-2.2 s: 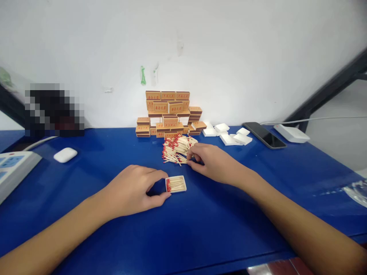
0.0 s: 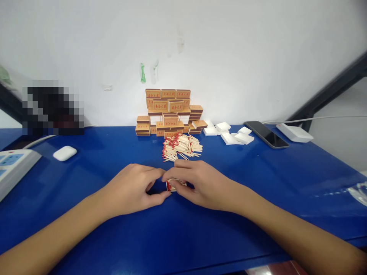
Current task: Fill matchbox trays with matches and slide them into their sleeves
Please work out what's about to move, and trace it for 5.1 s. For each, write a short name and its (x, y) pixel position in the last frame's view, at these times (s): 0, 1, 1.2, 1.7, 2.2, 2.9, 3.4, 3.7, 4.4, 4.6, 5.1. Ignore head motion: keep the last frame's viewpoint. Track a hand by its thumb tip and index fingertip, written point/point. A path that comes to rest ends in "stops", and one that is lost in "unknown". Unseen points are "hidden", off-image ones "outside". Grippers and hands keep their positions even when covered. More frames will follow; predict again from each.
red-tipped match: hidden hidden (193, 163) (190, 166) (173, 180) hidden hidden hidden hidden hidden hidden
red-tipped match: hidden hidden (183, 166) (183, 166) (182, 167) (181, 168) (174, 177) hidden hidden hidden hidden
red-tipped match: hidden hidden hidden hidden hidden hidden hidden hidden (179, 160) (183, 162) (188, 165)
left hand: (166, 191)/(155, 190) (167, 192)/(167, 183) (166, 189)/(170, 177) stops
right hand: (174, 183)/(164, 186) (183, 176)/(171, 180) (198, 154)/(191, 155) (195, 165)/(198, 168) (179, 180)/(183, 184) (187, 168)/(191, 171) (183, 171)/(185, 176) (186, 159)/(189, 161) (183, 162)/(186, 165) (188, 163)/(191, 165) (192, 164)/(195, 168)

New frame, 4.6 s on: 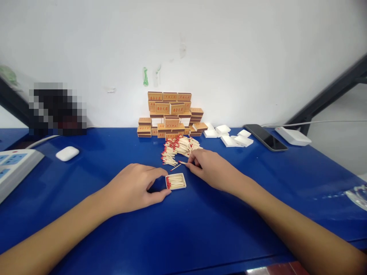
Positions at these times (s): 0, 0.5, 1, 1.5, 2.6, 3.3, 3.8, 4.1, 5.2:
red-tipped match: (183, 163) (189, 165) (176, 180) (174, 180) hidden hidden hidden hidden hidden
left hand: (167, 190)/(168, 179) (168, 189)/(169, 179) (167, 190)/(166, 181) (167, 190)/(167, 181) (167, 190)/(167, 181) (168, 190)/(166, 181) (167, 191)/(167, 181) (167, 190)/(167, 181) (167, 191)/(163, 185)
right hand: (189, 164)/(192, 166) (193, 165)/(196, 169) (181, 178)/(183, 180) (179, 183)/(183, 185) (179, 181)/(185, 182) (178, 181)/(183, 183) (178, 182)/(185, 186) (180, 182)/(188, 186) (175, 182)/(177, 184)

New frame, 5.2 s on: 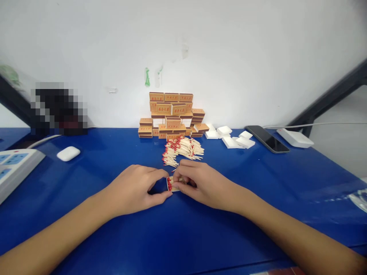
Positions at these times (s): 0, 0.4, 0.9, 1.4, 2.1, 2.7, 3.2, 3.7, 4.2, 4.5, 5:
red-tipped match: hidden hidden hidden hidden (180, 161) (173, 178) (174, 181) (174, 179) hidden hidden hidden
left hand: (168, 193)/(164, 187) (168, 190)/(169, 179) (169, 189)/(168, 180) (168, 194)/(170, 184) (168, 191)/(168, 180) (168, 190)/(166, 180) (169, 190)/(166, 184) (168, 191)/(165, 184) (169, 191)/(165, 186) (169, 191)/(165, 183) (168, 191)/(166, 182)
right hand: (176, 184)/(178, 186) (185, 168)/(182, 170) (184, 180)/(179, 182) (182, 165)/(180, 163) (186, 163)/(191, 166) (182, 178)/(184, 181) (176, 181)/(175, 183) (176, 178)/(175, 179) (177, 182)/(173, 183) (178, 179)/(178, 183) (179, 176)/(180, 179)

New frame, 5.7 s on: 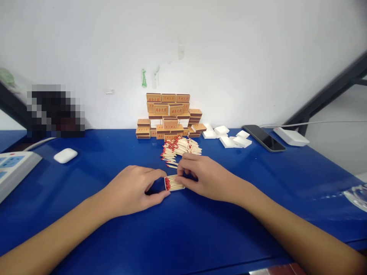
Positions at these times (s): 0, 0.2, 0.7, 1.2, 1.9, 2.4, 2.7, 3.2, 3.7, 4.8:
white matchbox tray with matches: (174, 183) (173, 183) (174, 182) (173, 179) (168, 167) (161, 154) (163, 157) (164, 160) hidden hidden
orange matchbox sleeve: (199, 128) (199, 128) (199, 128) (199, 128) (196, 131) (180, 152) (180, 153) (177, 157) (169, 167) (139, 127)
left hand: (166, 191)/(166, 182) (167, 192)/(165, 183) (166, 190)/(166, 181) (165, 186)/(165, 176) (161, 174)/(160, 165) (157, 162)/(156, 152) (158, 166)/(159, 156) (160, 167)/(161, 155) (168, 181)/(167, 164) (139, 132)/(135, 125)
right hand: (179, 179)/(182, 180) (177, 183)/(179, 183) (190, 153)/(195, 157) (204, 135)/(207, 129) (200, 134)/(201, 128) (188, 162)/(184, 148) (188, 161)/(183, 147) (184, 168)/(178, 151) (177, 177)/(169, 157) (199, 140)/(199, 140)

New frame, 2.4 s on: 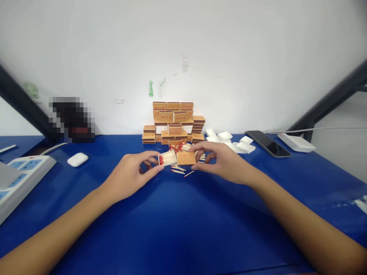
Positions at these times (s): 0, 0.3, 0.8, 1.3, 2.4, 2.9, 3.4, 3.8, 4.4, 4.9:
orange matchbox sleeve: (186, 157) (186, 158) (184, 162) (176, 171) (146, 133) (149, 131) stops
white matchbox tray: hidden hidden hidden hidden hidden hidden (226, 144) (179, 189) (177, 186) (177, 184)
left hand: (164, 167)/(163, 157) (164, 170)/(165, 161) (167, 171)/(167, 160) (174, 185)/(173, 169) (146, 138)/(142, 131) (151, 136)/(141, 128) (156, 162)/(155, 157) (176, 204)/(175, 187) (171, 194)/(171, 184) (171, 194)/(171, 183)
right hand: (193, 167)/(189, 154) (193, 166)/(188, 152) (189, 173)/(183, 156) (182, 181)/(175, 162) (204, 145)/(204, 146) (233, 139)/(231, 139) (230, 149)/(231, 151) (187, 197)/(188, 198) (185, 152)/(187, 150) (188, 152)/(190, 152)

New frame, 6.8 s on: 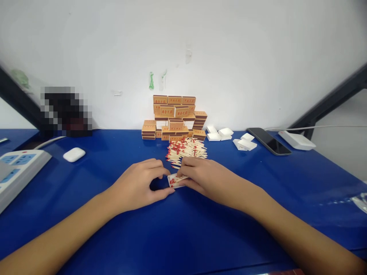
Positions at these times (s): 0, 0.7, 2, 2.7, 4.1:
right hand: (181, 181)/(181, 182) (193, 185)/(191, 179) (185, 179)/(183, 182) (180, 187)/(180, 189) (179, 185)/(179, 188)

